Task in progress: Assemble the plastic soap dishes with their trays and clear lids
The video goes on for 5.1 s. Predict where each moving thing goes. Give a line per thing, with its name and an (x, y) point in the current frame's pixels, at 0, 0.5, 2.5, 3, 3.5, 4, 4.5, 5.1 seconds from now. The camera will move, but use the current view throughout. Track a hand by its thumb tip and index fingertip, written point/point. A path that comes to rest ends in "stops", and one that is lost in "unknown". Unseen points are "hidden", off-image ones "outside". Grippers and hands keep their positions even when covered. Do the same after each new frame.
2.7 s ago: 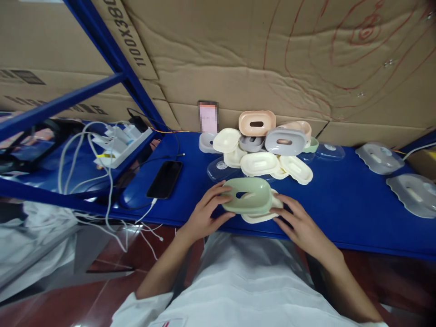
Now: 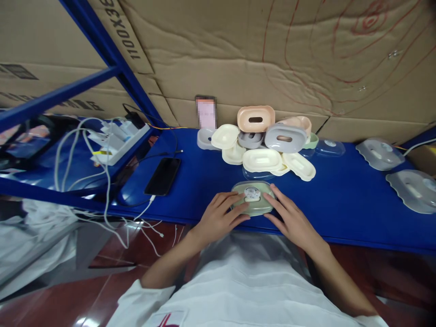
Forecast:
green soap dish: (253, 201) (254, 203) hidden (347, 158) (346, 154) stops
clear plastic lid: (252, 196) (255, 200) hidden (348, 155) (347, 151) stops
cream soap tray: (262, 161) (262, 161) (262, 161) (262, 161) (261, 160) (260, 182) (260, 194) (257, 206)
grey soap dish: (285, 138) (285, 138) (285, 138) (285, 138) (285, 138) (284, 138) (284, 143) (257, 194)
left hand: (248, 218)/(249, 206) (246, 219)/(251, 212) (248, 221)/(250, 215) (248, 221)/(250, 215) (249, 176)/(251, 164) (249, 197)/(249, 195) (252, 197)/(256, 190) (250, 214)/(256, 201)

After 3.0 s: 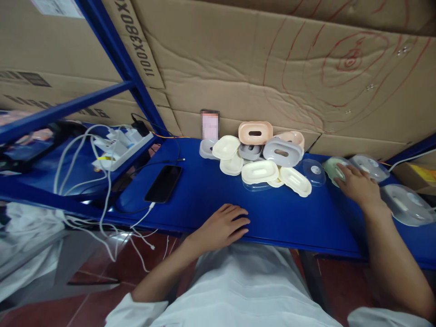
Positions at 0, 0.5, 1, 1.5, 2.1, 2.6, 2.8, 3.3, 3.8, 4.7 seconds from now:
cream soap tray: (260, 172) (260, 171) (259, 192) (260, 204) (257, 216) (254, 214) hidden hidden hidden hidden
grey soap dish: (283, 153) (283, 153) (281, 151) (282, 155) (257, 203) (254, 199) (249, 205) (267, 209) (270, 207) (261, 197)
clear plastic lid: (257, 185) (257, 185) (257, 185) (257, 185) (257, 185) (257, 185) (255, 178) (251, 182) (268, 202) (260, 193)
left hand: (247, 230)/(249, 224) (248, 185)/(251, 174) (249, 205)/(249, 204) (251, 206)/(255, 199) (249, 223)/(255, 210) (251, 219)/(252, 213) (249, 194)/(257, 188) (245, 195)/(250, 183) (258, 210)/(263, 201) (251, 208)/(254, 202)
right hand: (335, 177)/(338, 164) (288, 182)/(286, 173) (291, 169)/(291, 153) (298, 163)/(290, 158) (266, 214)/(259, 199) (261, 217)/(251, 206) (257, 227)/(247, 208) (268, 211)/(260, 203) (279, 209)/(267, 185) (266, 212)/(259, 188)

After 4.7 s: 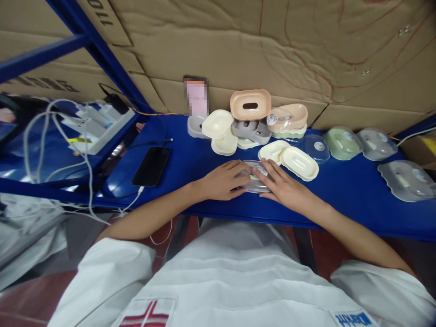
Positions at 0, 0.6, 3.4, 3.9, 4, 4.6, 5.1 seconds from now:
grey soap dish: (255, 179) (250, 174) (355, 136) stops
clear plastic lid: (255, 174) (250, 169) (356, 132) stops
cream soap tray: (300, 163) (300, 163) (292, 174) (259, 167) (258, 166) (261, 180) (268, 177)
grey soap dish: (247, 130) (247, 130) (247, 130) (247, 130) (247, 130) (247, 130) (251, 139)
peach soap dish: (251, 105) (251, 105) (251, 105) (251, 105) (251, 105) (251, 105) (229, 124)
cream soap tray: (217, 124) (217, 124) (217, 124) (217, 124) (217, 124) (219, 127) (208, 140)
cream soap tray: (224, 144) (224, 144) (224, 144) (228, 145) (228, 144) (233, 150) hidden
left hand: (245, 190)/(248, 183) (241, 182)/(246, 174) (244, 183)/(256, 173) (230, 159)/(235, 148) (227, 159)/(231, 153) (237, 157)/(241, 146) (239, 155)/(240, 152)
right hand: (261, 193)/(253, 169) (257, 189)/(253, 167) (287, 171)/(283, 158) (275, 179)/(257, 176) (271, 180)/(258, 177) (273, 184)/(264, 179) (270, 167)/(265, 158)

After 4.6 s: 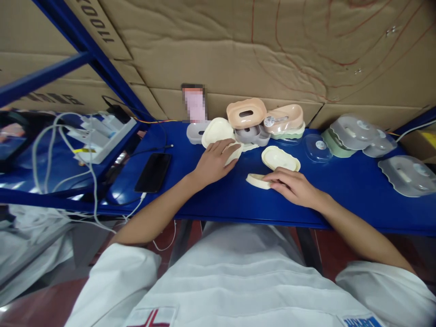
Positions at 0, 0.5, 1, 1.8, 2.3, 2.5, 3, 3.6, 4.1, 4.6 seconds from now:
cream soap tray: (260, 181) (267, 178) (264, 186) (264, 186) (262, 181) (265, 178) (247, 187) (251, 195) hidden hidden
grey soap dish: (249, 135) (248, 141) (259, 157) (260, 178) (261, 165) (272, 156) (256, 170) (248, 180) stops
peach soap dish: (246, 114) (226, 128) (233, 143) (233, 143) (233, 143) (233, 143) (232, 143) stops
cream soap tray: (217, 132) (207, 144) (196, 160) stops
cream soap tray: (232, 153) hidden hidden (223, 158) stops
left hand: (236, 160)/(239, 149) (237, 158)/(239, 155) (242, 168)/(247, 159) (252, 203)/(263, 176) (251, 197)/(255, 190) (252, 188)/(251, 185) (229, 164)/(239, 162) (244, 198)/(246, 192) (245, 193)/(245, 187) (244, 194)/(251, 177)
right hand: (271, 184)/(263, 180) (268, 168)/(263, 159) (269, 175)/(273, 152) (277, 191)/(267, 185) (267, 179)/(266, 172) (280, 167)/(279, 162) (268, 190)/(261, 183) (260, 199)/(251, 190) (287, 154)/(288, 135) (275, 141)/(276, 121)

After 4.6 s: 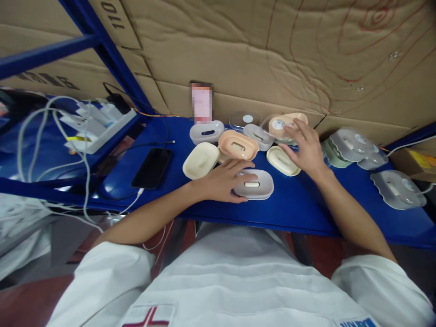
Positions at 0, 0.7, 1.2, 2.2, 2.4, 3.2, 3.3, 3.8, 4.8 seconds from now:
grey soap dish: (253, 184) (254, 182) (252, 183) (345, 184) (361, 185) stops
clear plastic lid: (282, 127) (254, 177) (252, 178) (345, 180) (363, 181) stops
peach soap dish: (238, 145) (238, 145) (238, 145) (252, 159) (250, 160) (246, 162) (245, 180) (244, 173) (258, 180)
cream soap tray: (283, 161) (283, 161) (283, 161) (283, 161) (283, 161) (272, 170) (276, 171) (278, 171) (260, 197)
left hand: (246, 197)/(254, 181) (245, 196)/(256, 166) (246, 193)/(256, 167) (243, 181)/(249, 172) (240, 178)/(247, 172) (240, 165)/(241, 155) (242, 168)/(244, 155) (239, 161)/(245, 156) (256, 200)/(262, 180)
right hand: (279, 146)/(281, 127) (267, 194)/(261, 173) (264, 197)/(259, 174) unknown

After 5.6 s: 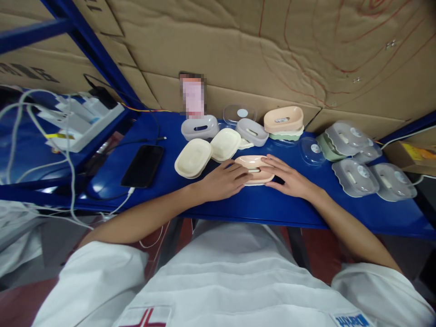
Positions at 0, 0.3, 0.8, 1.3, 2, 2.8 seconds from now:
clear plastic lid: (311, 151) (311, 151) (303, 157) (258, 172) stops
left hand: (243, 184)/(253, 180) (242, 181)/(249, 177) (241, 181)/(241, 177) (248, 187)/(254, 157) stops
right hand: (267, 185)/(259, 168) (268, 181)/(259, 168) (291, 162)/(301, 155) (266, 193)/(257, 171) stops

